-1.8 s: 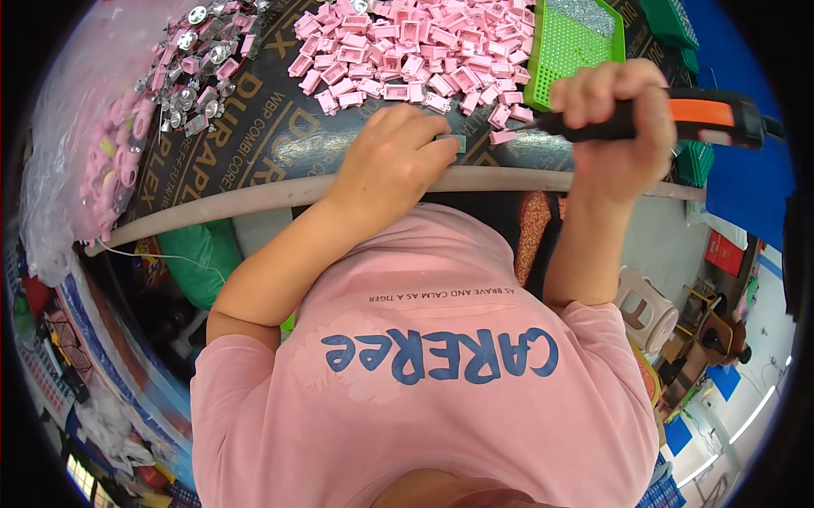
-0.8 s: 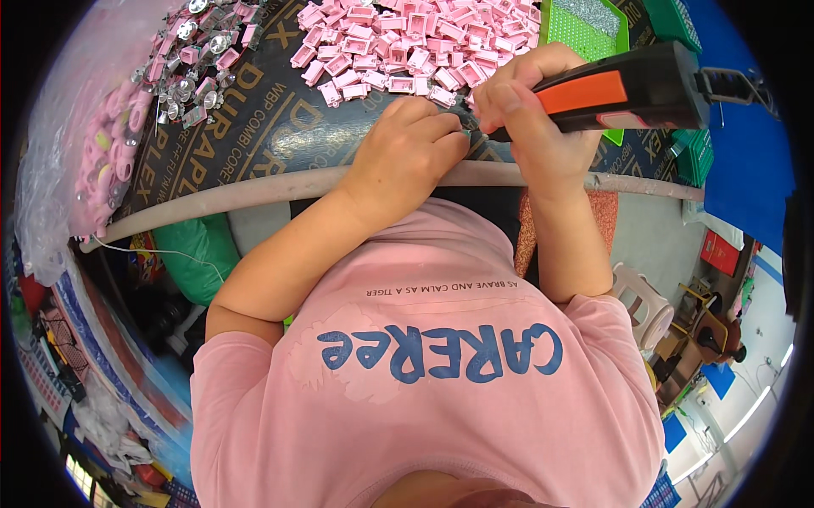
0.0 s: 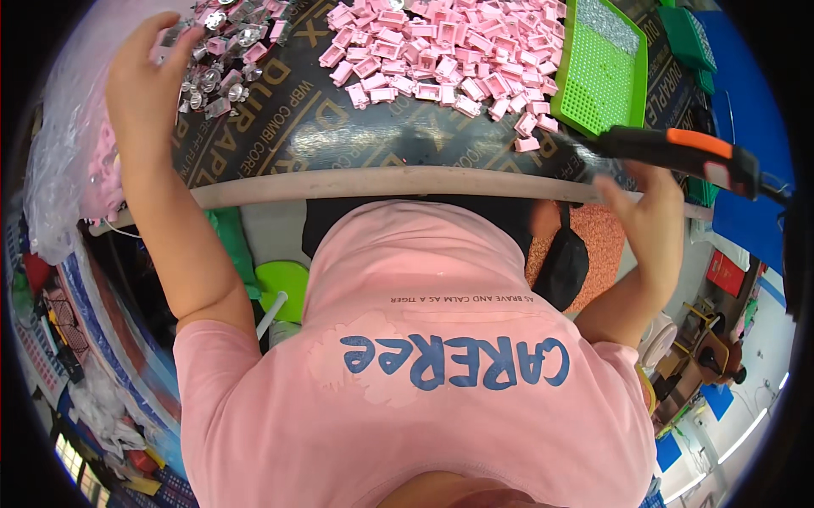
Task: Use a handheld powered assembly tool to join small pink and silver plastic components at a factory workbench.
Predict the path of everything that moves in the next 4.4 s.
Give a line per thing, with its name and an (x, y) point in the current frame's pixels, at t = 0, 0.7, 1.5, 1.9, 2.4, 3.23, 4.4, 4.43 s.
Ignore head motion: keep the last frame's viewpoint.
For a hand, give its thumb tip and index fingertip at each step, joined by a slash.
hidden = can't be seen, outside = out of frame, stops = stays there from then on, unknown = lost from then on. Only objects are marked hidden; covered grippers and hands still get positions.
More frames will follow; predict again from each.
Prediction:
black and orange electric screwdriver: (678, 152) (669, 120) stops
green circuit board with wired silver reflector: hidden hidden (432, 18) (430, 43) (464, 132) (442, 127) (436, 138) (437, 138)
green circuit board with wired silver reflector: hidden hidden (472, 16) (457, 35) stops
small pink plastic housing: hidden (378, 108) hidden hidden (438, 123) (419, 130) hidden hidden
left hand: (196, 31)/(180, 19) (383, 119)/(387, 91) (427, 18)/outside (417, 47)/(423, 29) (432, 131)/(458, 114) (411, 147)/(422, 107) (419, 153)/(425, 141) (419, 152)/(424, 141)
right hand: (598, 179)/(619, 152) outside (514, 15)/outside (522, 32)/(516, 1) (478, 150)/(472, 127) (451, 141)/(457, 119) (453, 155)/(454, 137) (457, 156)/(458, 137)

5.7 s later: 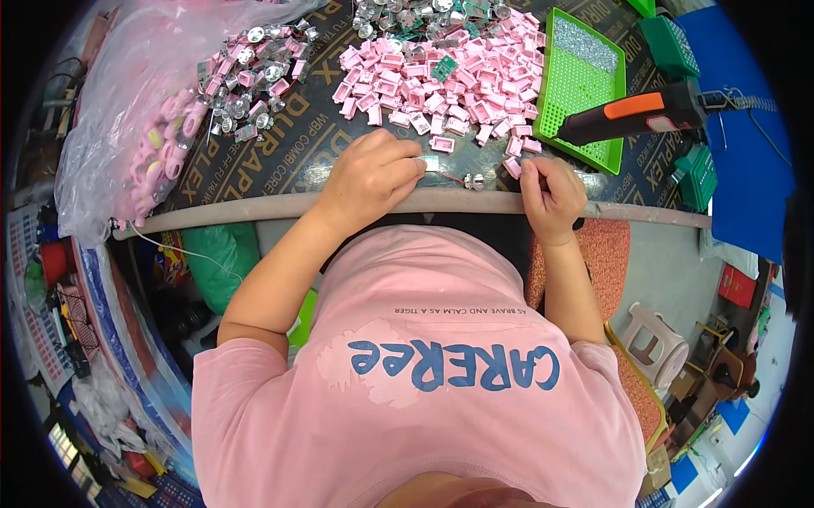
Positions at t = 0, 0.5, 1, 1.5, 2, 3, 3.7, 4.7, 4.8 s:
black and orange electric screwdriver: (628, 116) (628, 116) (628, 116) (628, 116) (628, 116) (668, 129) (665, 127) (596, 126) (593, 126)
green circuit board with wired silver reflector: (418, 165) (424, 167) (423, 166) (428, 169) (441, 167) (471, 169) (472, 169) (480, 167) (480, 168)
left hand: (413, 176)/(420, 167) (409, 182)/(417, 170) (407, 183)/(415, 171) (413, 185)/(421, 174) (429, 183)/(434, 173) (456, 184)/(466, 173) (457, 184)/(465, 174) (460, 185)/(471, 171) (460, 185)/(471, 172)
right hand: (525, 161)/(530, 167) (511, 179)/(520, 182) (505, 190)/(515, 191) (506, 187)/(506, 169) (521, 176)/(534, 177) (634, 105)/(637, 107) (630, 102)/(636, 107) (541, 125)/(555, 115) (527, 127)/(546, 116)

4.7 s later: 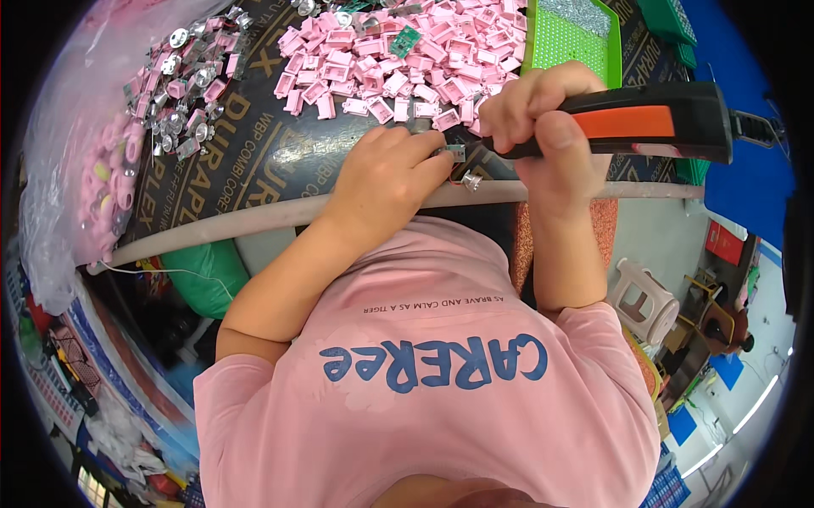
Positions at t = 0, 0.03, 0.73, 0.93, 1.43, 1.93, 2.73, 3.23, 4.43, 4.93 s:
black and orange electric screwdriver: (608, 124) (605, 125) (584, 120) (582, 124) (585, 133) (679, 122) (675, 120) (638, 147) (605, 172) (594, 156)
green circuit board with wired silver reflector: (454, 152) (454, 154) (455, 155) (455, 154) (455, 154) (446, 159) (429, 166) (437, 162) (423, 164) (438, 161)
left hand: (432, 174)/(444, 159) (432, 174)/(444, 159) (445, 178)/(444, 168) (443, 178)/(444, 168) (441, 178)/(446, 164) (347, 183)/(369, 160) (393, 160)/(401, 140) (424, 178)/(429, 154) (440, 168)/(436, 157) (432, 181)/(436, 167)
right hand: (534, 117)/(550, 103) (515, 120)/(539, 103) (481, 121)/(512, 105) (474, 129)/(505, 110) (483, 164)/(515, 123) (654, 89)/(651, 95) (651, 86)/(647, 90) (639, 135)/(608, 118) (621, 197)/(577, 140) (538, 158)/(545, 127)

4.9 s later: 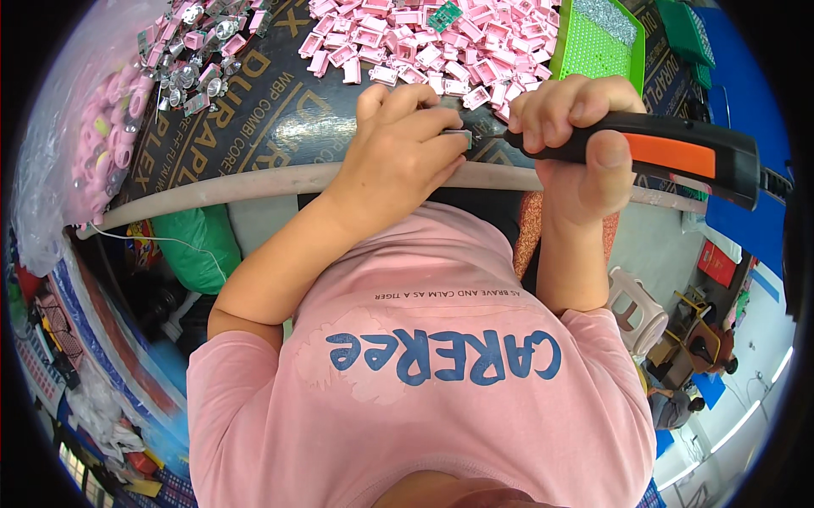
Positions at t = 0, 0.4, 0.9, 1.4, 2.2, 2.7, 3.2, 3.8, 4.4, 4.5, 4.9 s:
black and orange electric screwdriver: (636, 145) (613, 123) (609, 113) (658, 165) (671, 200) (673, 196) (681, 198) (616, 119) (597, 114) (602, 116) (644, 114)
green circuit board with wired silver reflector: (463, 140) (465, 139) (469, 139) (462, 140) (450, 143) (446, 142) (461, 139) (464, 136) (464, 135) (464, 134) (181, 88)
left hand: (454, 160)/(461, 144) (452, 158)/(460, 144) (459, 157)/(457, 150) (471, 154)/(474, 134) (473, 160)/(470, 148) (476, 165)/(477, 147) (474, 160)/(473, 137) (453, 158)/(462, 144) (457, 157)/(459, 150) (455, 154)/(456, 147) (225, 61)/(215, 51)
right hand: (584, 138)/(588, 113) (529, 111)/(555, 95) (510, 111)/(545, 99) (672, 187)/(609, 129) (720, 256)/(657, 170) (738, 291)/(701, 193) (731, 268)/(681, 177) (515, 97)/(540, 89) (482, 117)/(514, 110) (487, 118)/(519, 109) (574, 110)/(610, 70)

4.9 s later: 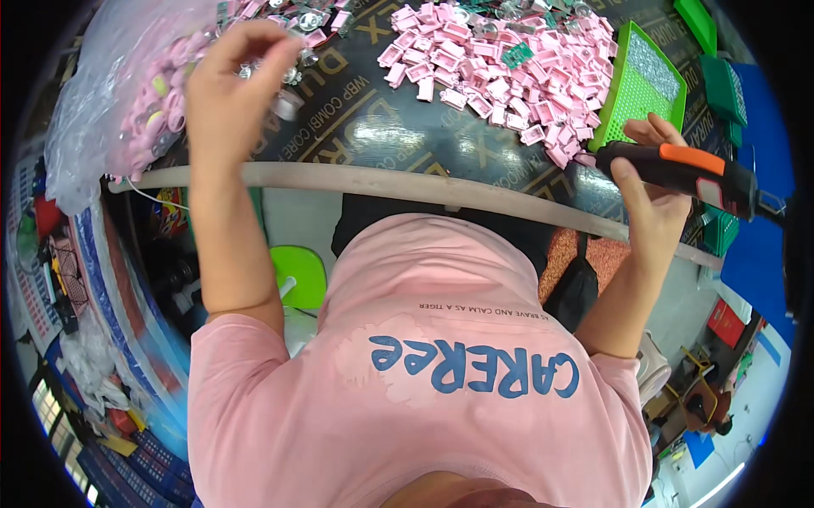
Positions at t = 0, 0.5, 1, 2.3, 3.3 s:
black and orange electric screwdriver: (674, 170) (695, 135) stops
green circuit board with wired silver reflector: (515, 56) (515, 56) (505, 135) (493, 148) (474, 144)
small pink plastic housing: hidden (410, 80) (441, 120) (473, 156) hidden
left hand: (306, 54)/(296, 42) (394, 86)/(406, 60) (442, 132)/(447, 105) (467, 157)/(472, 132) (457, 162)/(465, 148)
right hand: (614, 157)/(650, 123) (514, 95)/(532, 72) (510, 125)/(515, 114) (505, 169)/(505, 139) (482, 153)/(479, 141)

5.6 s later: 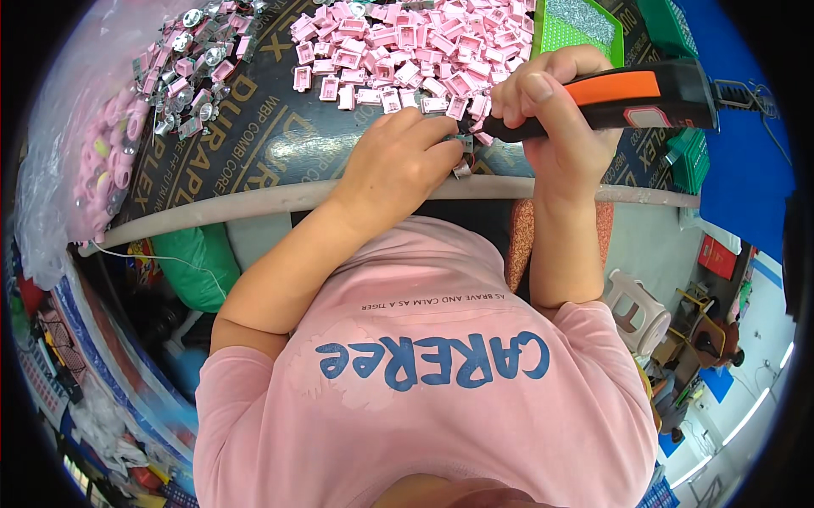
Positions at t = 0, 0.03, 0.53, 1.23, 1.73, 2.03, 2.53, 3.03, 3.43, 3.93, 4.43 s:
black and orange electric screwdriver: (603, 100) (602, 100) (594, 104) (691, 133) (674, 109) (675, 111) (651, 143) (591, 124) (582, 119) (564, 136) (565, 135)
green circuit board with wired silver reflector: (463, 142) (463, 142) (465, 142) (455, 146) (449, 148) (445, 149) (449, 153) stops
left hand: (447, 165)/(452, 155) (448, 165)/(452, 157) (451, 164)/(451, 156) (405, 160)/(440, 139) (430, 172)/(447, 158) (425, 172)/(440, 150) (436, 172)/(445, 157) (439, 174)/(446, 162) (441, 174)/(449, 161) (444, 174)/(439, 171) (443, 176)/(439, 171)
right hand: (511, 77)/(547, 83) (509, 77)/(545, 83) (492, 93)/(535, 88) (653, 88)/(668, 94) (641, 70)/(646, 77) (645, 74)/(649, 81) (643, 115)/(633, 112) (498, 104)/(539, 99) (490, 102)/(528, 93) (472, 111)/(499, 118) (470, 111)/(497, 118)

